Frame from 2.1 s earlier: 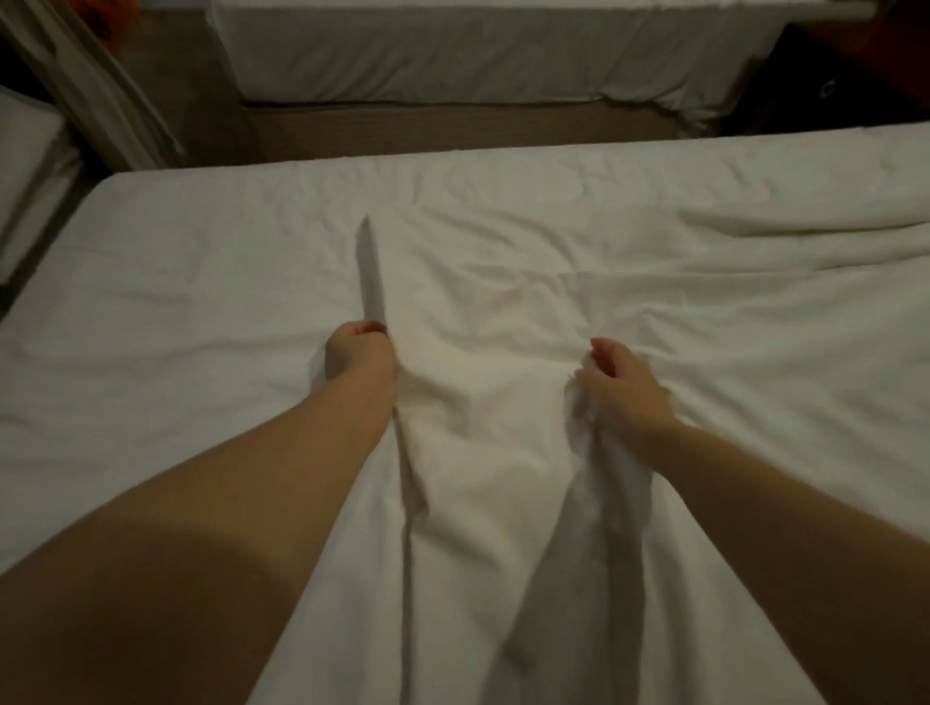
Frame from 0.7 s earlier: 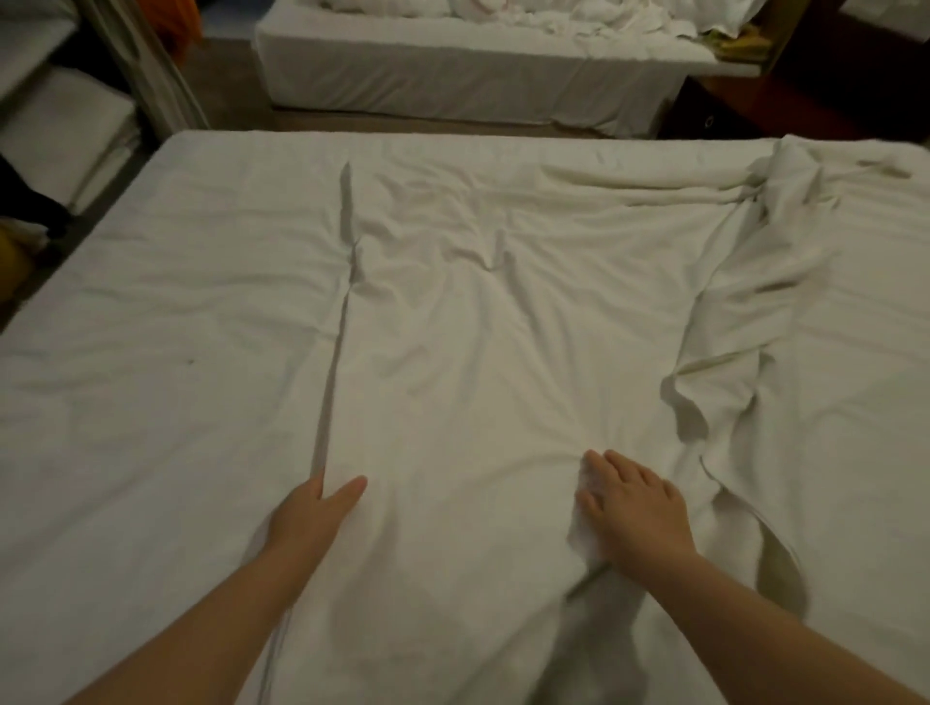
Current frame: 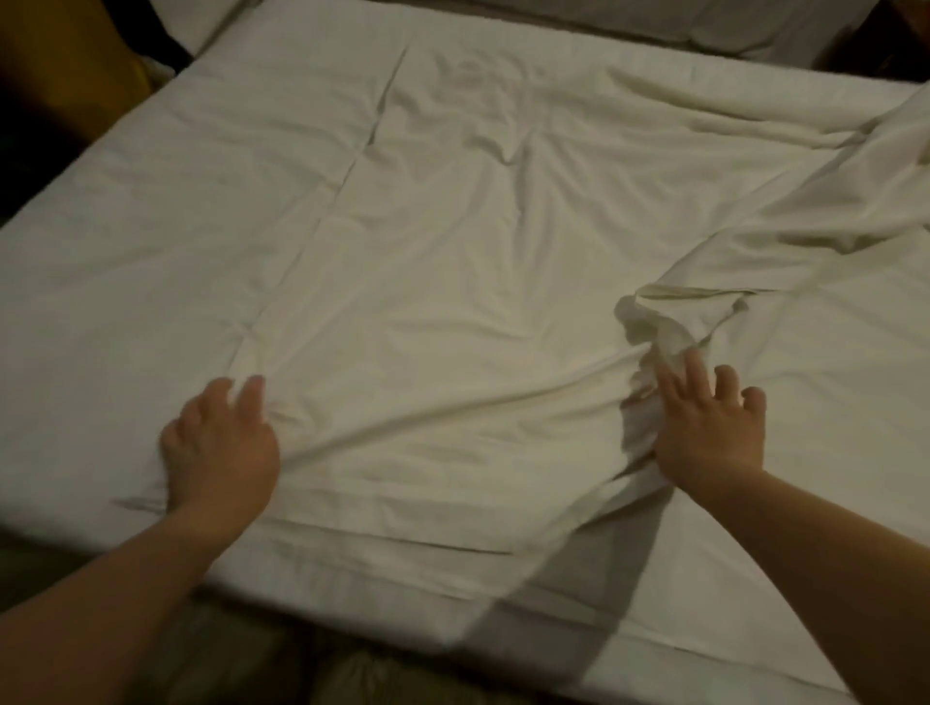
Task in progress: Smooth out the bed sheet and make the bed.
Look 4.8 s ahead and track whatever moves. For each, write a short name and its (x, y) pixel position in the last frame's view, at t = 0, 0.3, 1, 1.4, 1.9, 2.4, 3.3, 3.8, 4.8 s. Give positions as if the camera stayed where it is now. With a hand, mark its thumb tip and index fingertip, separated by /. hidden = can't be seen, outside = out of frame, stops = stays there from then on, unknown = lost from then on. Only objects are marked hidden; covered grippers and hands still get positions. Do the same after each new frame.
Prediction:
white folded bed sheet: (610, 291) (619, 300) (678, 374) (691, 386) (738, 374) (790, 312) outside outside outside
left hand: (256, 425)/(250, 395) (515, 513)/(505, 452) (466, 544)/(482, 528) (447, 546)/(478, 520) (735, 576)/(692, 520) (809, 411)/(782, 415) outside outside outside
right hand: (674, 416)/(665, 353) (720, 437)/(712, 403) (798, 579)/(818, 532) (794, 609)/(810, 563) (824, 525)/(820, 511) (829, 362)/(805, 368) outside outside outside

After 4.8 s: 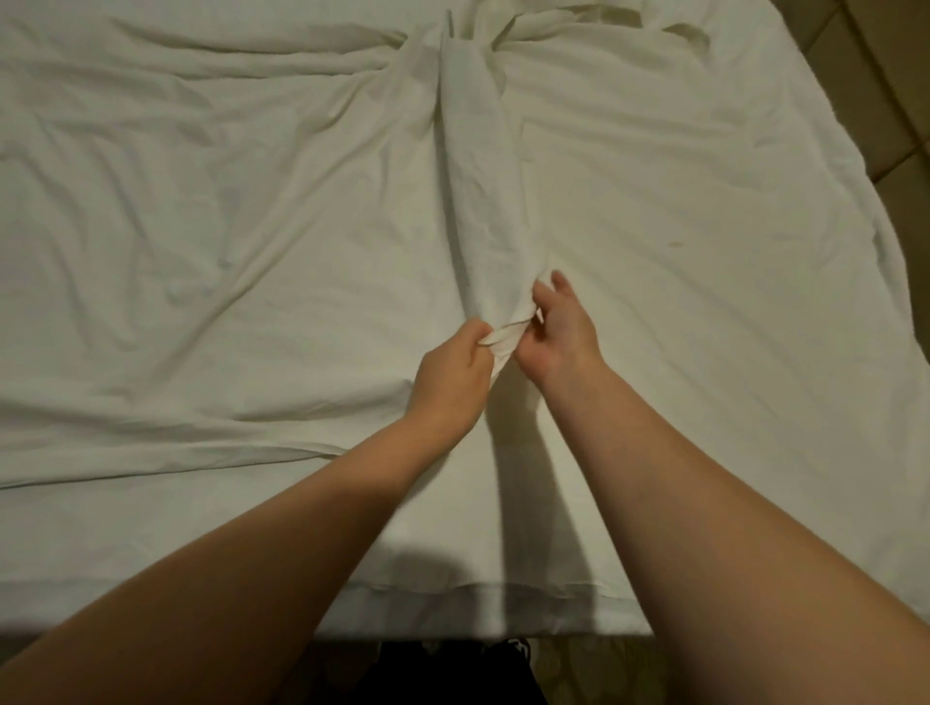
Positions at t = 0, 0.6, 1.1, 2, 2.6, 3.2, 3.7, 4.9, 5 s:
white folded bed sheet: (363, 254) (397, 243) (398, 306) (407, 381) (411, 400) (435, 378) (484, 370) (624, 355) (632, 362)
left hand: (474, 348)/(492, 349) (548, 423)/(552, 428) (483, 481)/(494, 481) (410, 509)/(410, 502) (409, 569)/(415, 562) (535, 548)/(551, 553) (548, 544)/(559, 560) (687, 512)/(674, 513) (681, 525)/(667, 526)
right hand: (518, 289)/(536, 266) (670, 388)/(675, 323) (701, 495)/(700, 451) (639, 489)/(642, 505) (629, 530)/(628, 534) (655, 424)/(617, 415) (822, 420)/(835, 409) (919, 524)/(896, 515) (908, 547)/(883, 533)

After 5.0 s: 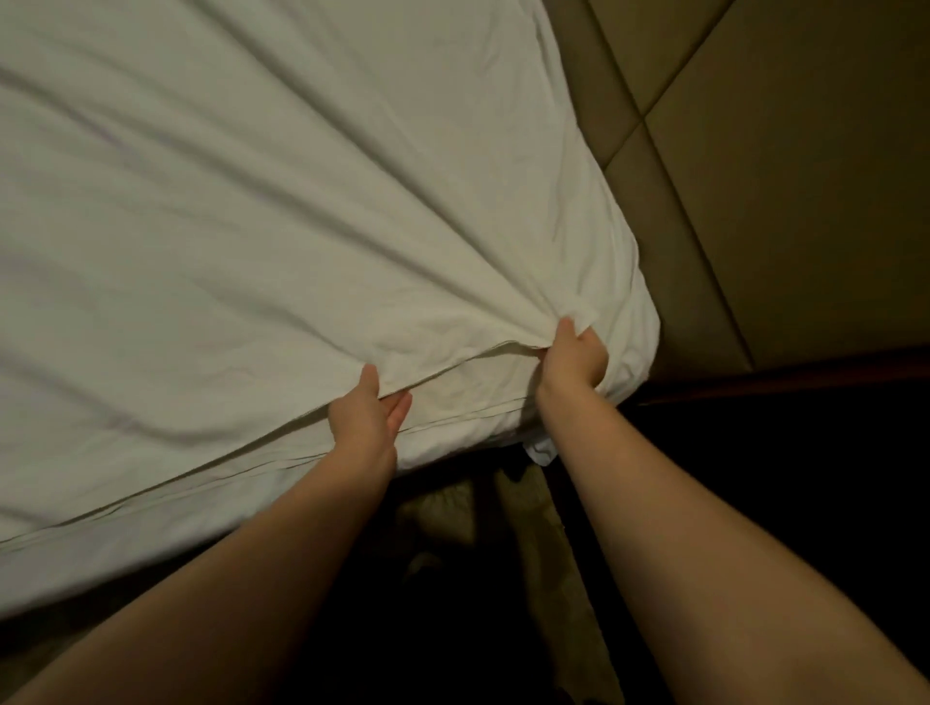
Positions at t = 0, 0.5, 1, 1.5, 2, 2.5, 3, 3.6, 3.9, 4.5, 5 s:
white folded bed sheet: (262, 204) (293, 225) (270, 240) (241, 209) (235, 120) (304, 78) (342, 63) (335, 60) (294, 31) (264, 16) (269, 14)
left hand: (374, 366)/(379, 373) (354, 403)/(353, 411) (358, 407)/(357, 414) (393, 393)/(419, 428) (481, 226)/(480, 226) (534, 253)/(522, 258) (526, 200)/(521, 205) (527, 205)/(520, 214) (508, 181)/(513, 183) (466, 146)/(452, 155) (460, 162)/(454, 159)
right hand: (569, 319)/(562, 317) (574, 376)/(558, 377) (581, 359)/(569, 379) (583, 349)/(612, 339) (525, 286)/(541, 280) (559, 280)/(562, 301) (569, 296)/(576, 317) (567, 298)/(574, 307) (517, 243)/(525, 247) (521, 242)/(531, 252) (513, 257)/(528, 258)

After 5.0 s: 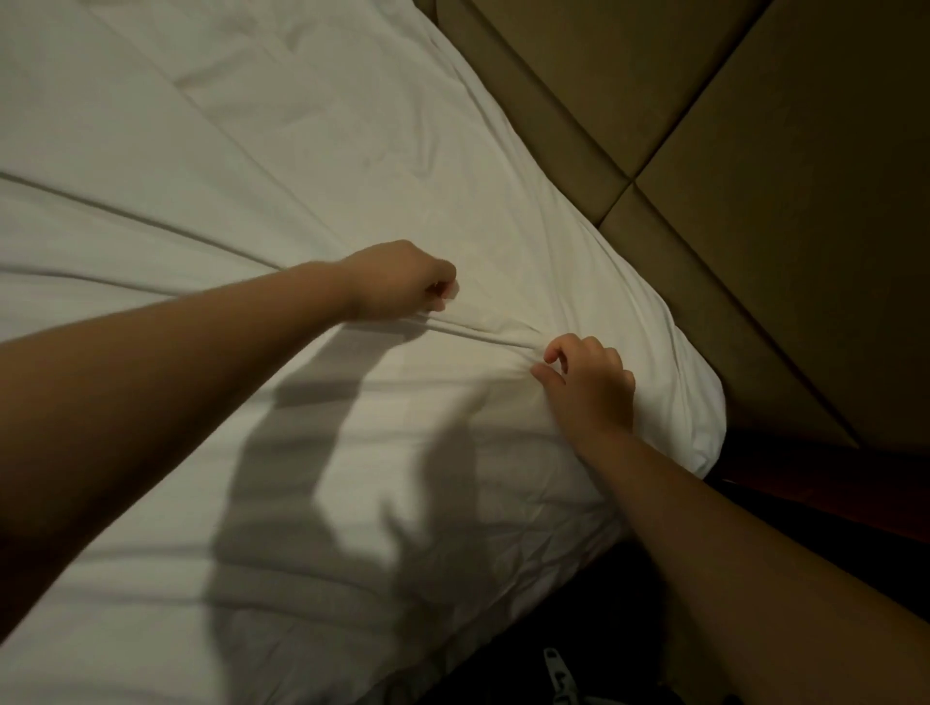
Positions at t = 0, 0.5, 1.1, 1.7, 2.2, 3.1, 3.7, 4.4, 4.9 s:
white folded bed sheet: (189, 254) (173, 283) (207, 251) (197, 377) (186, 360) (214, 324) (162, 252) (193, 224) (91, 153)
left hand: (443, 298)/(435, 298) (426, 286)/(427, 284) (466, 240)/(466, 239) (392, 216)/(394, 198) (341, 135)/(341, 146) (352, 133)/(347, 126) (263, 33)/(266, 41) (268, 48)/(251, 54) outside
right hand: (532, 365)/(550, 362) (529, 369)/(545, 329) (513, 333)/(533, 276) (452, 285)/(471, 275) (456, 287)/(468, 275) (350, 202)/(379, 181) (349, 216)/(385, 183) (225, 119)/(252, 57) (235, 131)/(278, 89)

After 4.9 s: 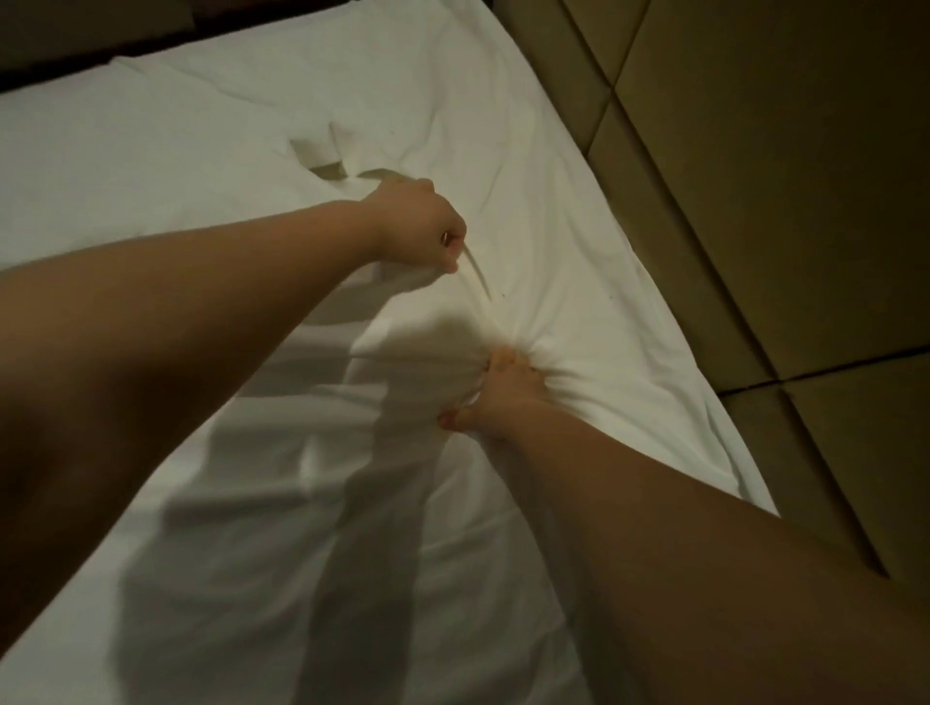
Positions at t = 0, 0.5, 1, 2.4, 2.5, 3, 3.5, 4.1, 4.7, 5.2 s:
white folded bed sheet: (276, 422) (231, 409) (228, 393) (248, 376) (243, 372) (254, 364) (289, 364) (286, 365) (292, 356) (300, 351)
left hand: (460, 259)/(448, 259) (401, 283)/(401, 288) (422, 221)/(417, 214) (340, 135)/(334, 116) (323, 125)/(316, 93) (338, 99)/(338, 60) (366, 99)/(382, 84) (356, 94)/(363, 78) (366, 67)/(363, 42) (403, 52)/(402, 51)

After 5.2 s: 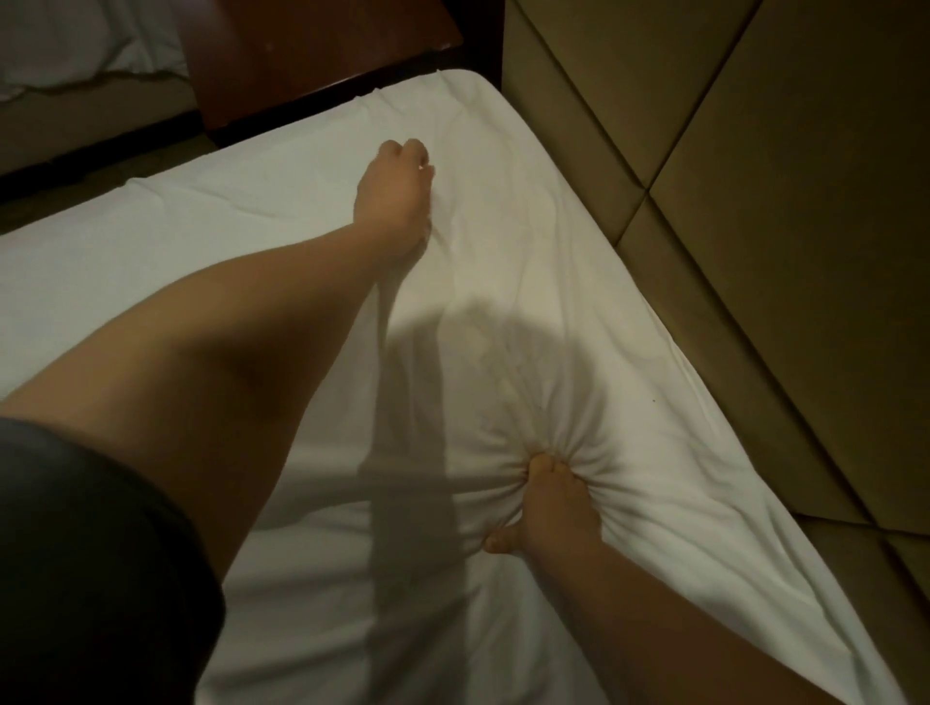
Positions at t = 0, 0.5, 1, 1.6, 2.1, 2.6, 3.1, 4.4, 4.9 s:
white folded bed sheet: (334, 487) (311, 489) (306, 485) (292, 481) (322, 481) (343, 524) (390, 538) outside outside
left hand: (419, 160)/(417, 155) (409, 202)/(411, 194) (401, 196)/(408, 182) (379, 221)/(392, 200) (399, 189)/(398, 181) (440, 283)/(421, 233) (467, 312)/(456, 270) outside outside
right hand: (476, 534)/(526, 465) (477, 533)/(527, 464) (476, 532)/(527, 463) (476, 532)/(526, 463) (478, 536)/(530, 463) (475, 539)/(528, 463) (479, 536)/(529, 450) outside outside

